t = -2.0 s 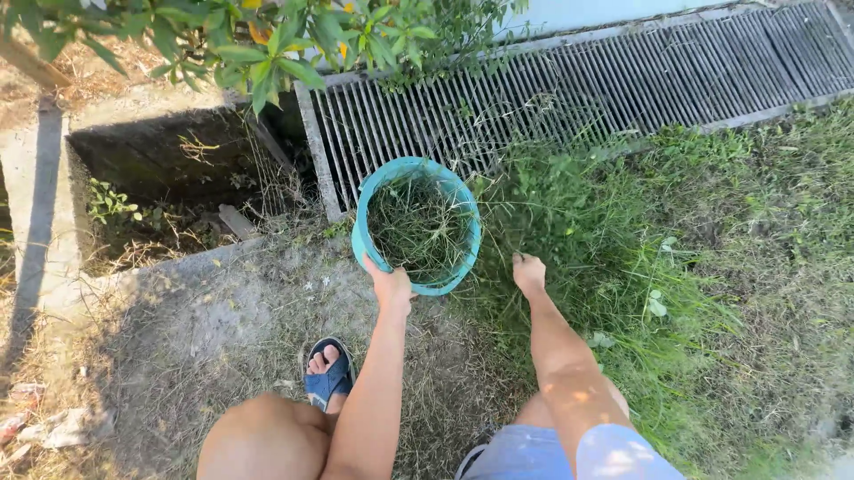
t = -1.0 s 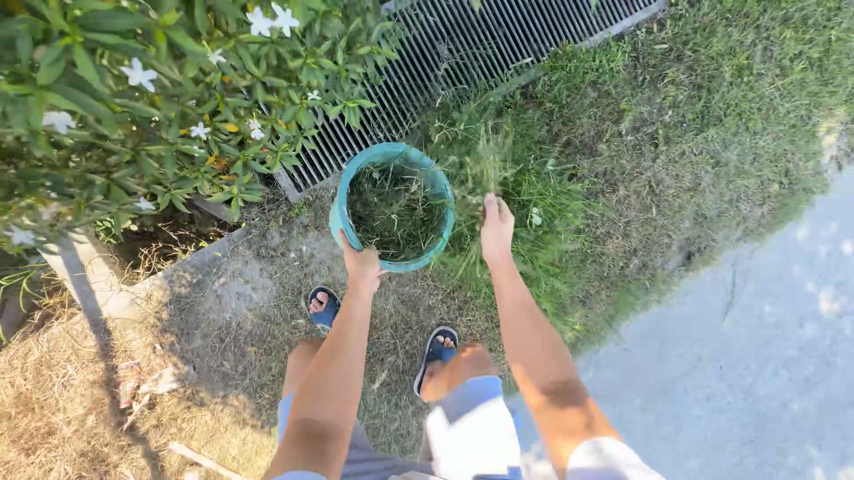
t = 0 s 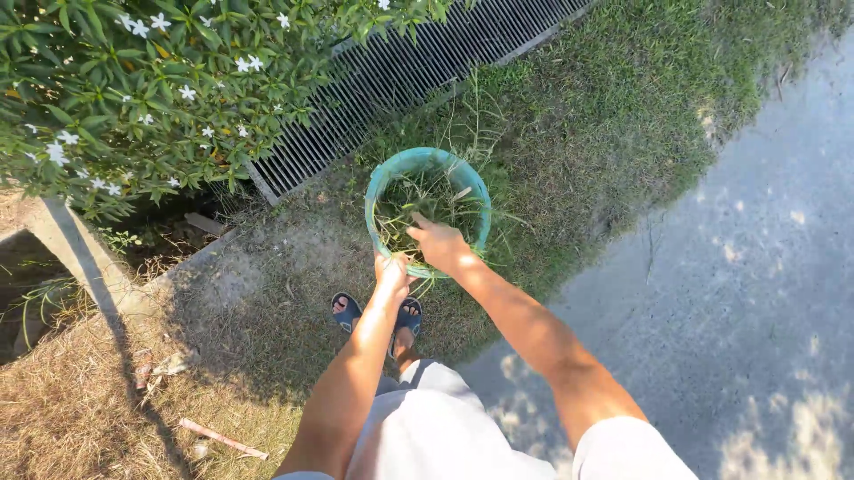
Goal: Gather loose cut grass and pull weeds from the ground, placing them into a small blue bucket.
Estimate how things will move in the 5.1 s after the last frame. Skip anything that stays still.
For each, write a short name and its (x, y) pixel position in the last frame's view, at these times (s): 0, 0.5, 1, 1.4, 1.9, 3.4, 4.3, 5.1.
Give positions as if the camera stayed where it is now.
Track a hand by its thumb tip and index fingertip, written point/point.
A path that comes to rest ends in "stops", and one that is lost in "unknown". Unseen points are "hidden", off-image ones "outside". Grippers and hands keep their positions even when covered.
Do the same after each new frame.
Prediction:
small blue bucket: (428, 213) (423, 211) (438, 225) (414, 203) (414, 195) (395, 174) (405, 146) (403, 153)
thin grass stalks: hidden hidden hidden (497, 158) (507, 126) (434, 92) (410, 134) (410, 154)
left hand: (404, 252)/(385, 231) (392, 254)/(367, 226) (400, 258)/(388, 229) (383, 245)/(373, 225) (374, 241)/(370, 235) (364, 200)/(342, 174) (371, 193)/(351, 168) (381, 197)/(364, 175)
right hand: (424, 244)/(407, 231) (436, 261)/(414, 196) (424, 251)/(418, 204) (436, 218)/(423, 197) (480, 187)/(481, 155) (467, 97)/(462, 93) (416, 171)/(403, 159) (418, 185)/(418, 183)

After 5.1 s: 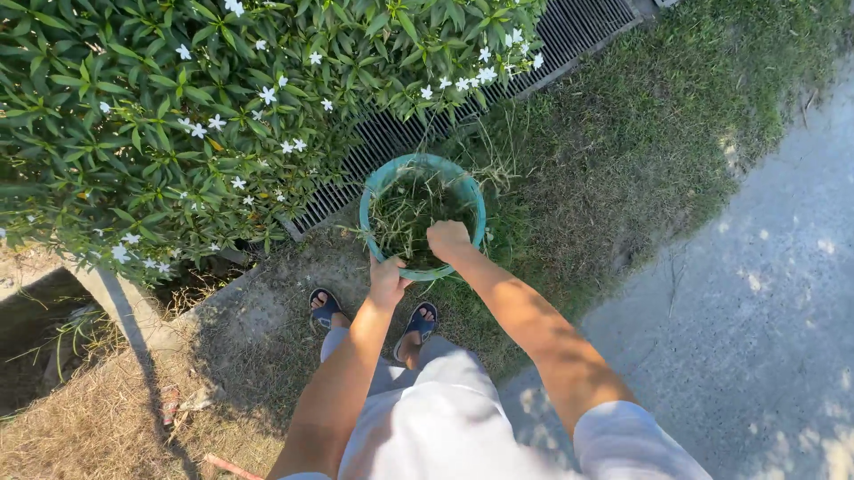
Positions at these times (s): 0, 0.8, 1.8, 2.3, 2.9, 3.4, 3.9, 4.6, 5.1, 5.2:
small blue bucket: (423, 216) (410, 225) (387, 213) (369, 213) (331, 206) (365, 220) (377, 221) (378, 218) (378, 209) (380, 207)
weed clump with soil-covered roots: hidden hidden hidden hidden hidden (436, 227) (434, 239) (429, 251) (470, 209) (489, 196)
left hand: (402, 263)/(383, 239) (383, 258)/(375, 243) (370, 246)/(357, 231) (360, 250)/(348, 243) (347, 248)/(320, 244) (360, 257)/(344, 244) (373, 252)/(349, 244) (371, 246)/(352, 238) (371, 241)/(352, 229) (371, 240)/(353, 229)
right hand: (438, 245)/(438, 243) (459, 214)/(457, 186) (388, 201)/(389, 199) (388, 218)/(376, 210) (403, 281)/(402, 273) (433, 244)/(444, 229) (427, 249)/(431, 248) (423, 255)/(427, 267) (487, 211)/(488, 224) (500, 200)/(497, 211)

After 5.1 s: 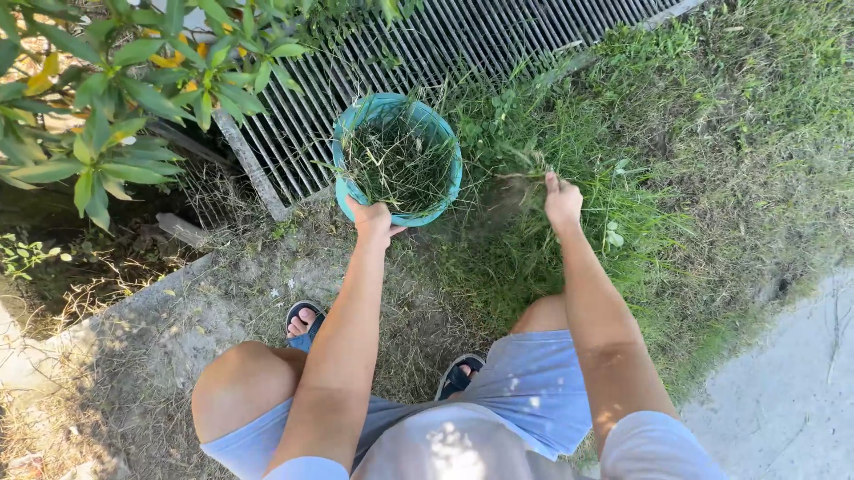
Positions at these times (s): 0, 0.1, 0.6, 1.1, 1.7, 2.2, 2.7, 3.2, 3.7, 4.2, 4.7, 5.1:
small blue bucket: (396, 160) (399, 158) (397, 160) (402, 156) (405, 159) (412, 164) (417, 174) (403, 175) (429, 183) (401, 162) (321, 145) (327, 152)
weed clump with soil-covered roots: (523, 171) (553, 152) (546, 212) (517, 217) (522, 206) (524, 89) (412, 168) (397, 173) (422, 182) hidden hidden hidden
left hand: (384, 205)/(358, 187) (384, 204)/(359, 186) (387, 213)/(362, 194) (390, 211)/(366, 193) (393, 212)/(364, 193) (400, 214)/(369, 195) (397, 227)/(370, 200) (392, 225)/(377, 211) (411, 224)/(400, 210) (390, 207)/(395, 210) (344, 196)/(326, 195) (346, 203)/(326, 202)
right hand: (549, 172)/(546, 193) (571, 157)/(562, 175) (568, 210)/(573, 217) (540, 239)/(548, 239) (540, 232)/(548, 231) (535, 111)/(550, 134) (421, 202)/(421, 202) (417, 166)/(425, 145) (384, 170)/(388, 163) (486, 159)/(494, 153) (404, 295)/(397, 269) (432, 253)/(432, 249)

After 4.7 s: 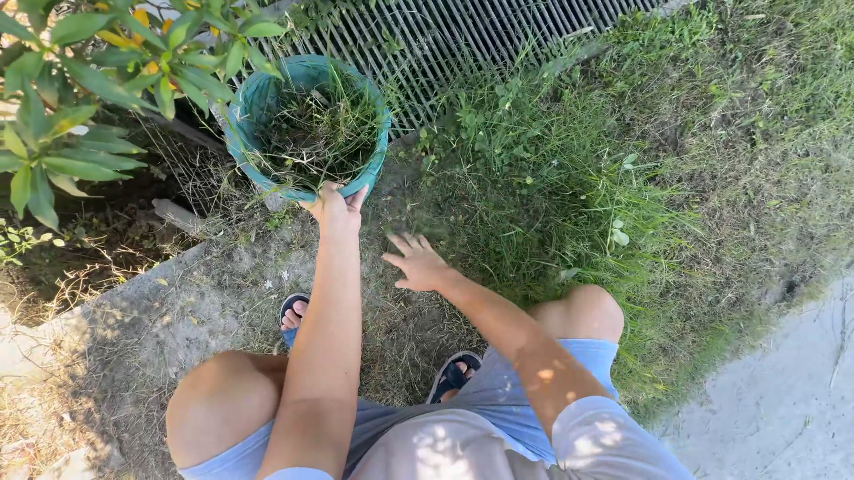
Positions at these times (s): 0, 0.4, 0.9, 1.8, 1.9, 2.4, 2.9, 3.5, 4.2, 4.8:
small blue bucket: (308, 129) (314, 136) (324, 146) (332, 145) (334, 143) (329, 142) (325, 141) (351, 136) (377, 139) (402, 146)
leafy weed bunch: hidden hidden hidden hidden hidden (455, 118) (458, 135) (479, 151) (611, 142) (403, 138)
left hand: (333, 182)/(314, 181) (335, 189)/(314, 188) (340, 197)/(312, 195) (348, 196)/(311, 195) (349, 195)/(311, 194) (347, 196)/(314, 189) (345, 194)/(315, 190) (359, 192)/(328, 179) (372, 187)/(338, 175) (383, 198)/(351, 175)
right hand: (394, 283)/(388, 257) (423, 240)/(423, 236) (428, 207)/(436, 210) (435, 170)/(436, 163) (425, 175)/(427, 173) (438, 149)/(433, 127) (459, 156)/(457, 152) (499, 158)/(489, 155) (699, 149)/(698, 147) (400, 152)/(396, 129)

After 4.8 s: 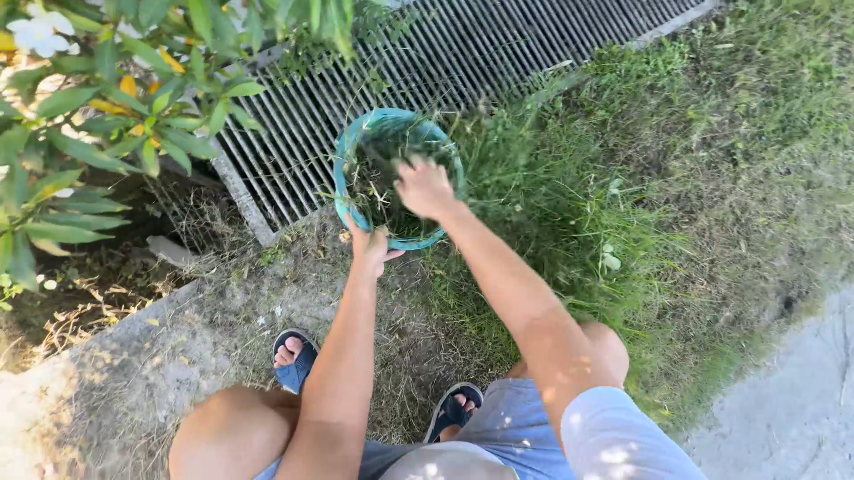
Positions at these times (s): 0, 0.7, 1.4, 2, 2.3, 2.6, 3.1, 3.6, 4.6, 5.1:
small blue bucket: (399, 180) (396, 171) (423, 165) (432, 161) (443, 167) (440, 162) (426, 159) (425, 171) (462, 184) (363, 156)
left hand: (383, 229)/(351, 208) (391, 223)/(365, 204) (410, 222)/(390, 209) (417, 217)/(398, 203) (421, 218)/(387, 195) (423, 217)/(396, 197) (416, 217)/(398, 203) (416, 226)/(393, 210) (434, 236)/(412, 213) (369, 217)/(349, 208)
right hand: (398, 186)/(394, 165) (406, 189)/(405, 137) (619, 113)/(576, 80) (527, 166)/(511, 157) (448, 174)/(444, 173) (474, 173)/(456, 147) (704, 165)/(691, 134) (634, 280)/(613, 265) (673, 179)/(661, 150) (488, 264)/(498, 239)

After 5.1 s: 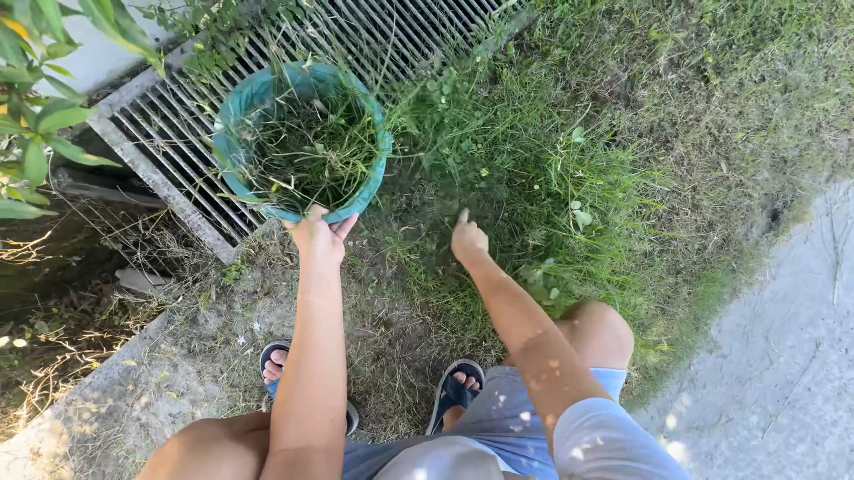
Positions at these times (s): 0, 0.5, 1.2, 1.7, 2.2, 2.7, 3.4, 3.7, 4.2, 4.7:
small blue bucket: (303, 143) (358, 160) (358, 165) (354, 162) (362, 155) (359, 159) (362, 150) (357, 154) (282, 130) (311, 154)
grass tuft with roots: (467, 207) (463, 203) (463, 209) (463, 201) (511, 206) (549, 101) (362, 146) (367, 157) hidden hidden
left hand: (323, 207)/(301, 202) (362, 212)/(339, 202) (363, 216)/(339, 207) (360, 214)/(339, 207) (365, 198)/(337, 193) (362, 209)/(338, 199) (356, 201)/(345, 204) (349, 210)/(341, 210) (314, 200)/(313, 204) (318, 208)/(307, 214)
right hand: (460, 231)/(467, 204) (454, 219)/(460, 214) (461, 213)/(469, 218) (479, 200)/(474, 204) (530, 201)/(523, 206) (571, 96)/(561, 110) (372, 180)/(353, 175) (393, 126)/(389, 115) (411, 251)/(393, 224) (421, 165)/(418, 159)

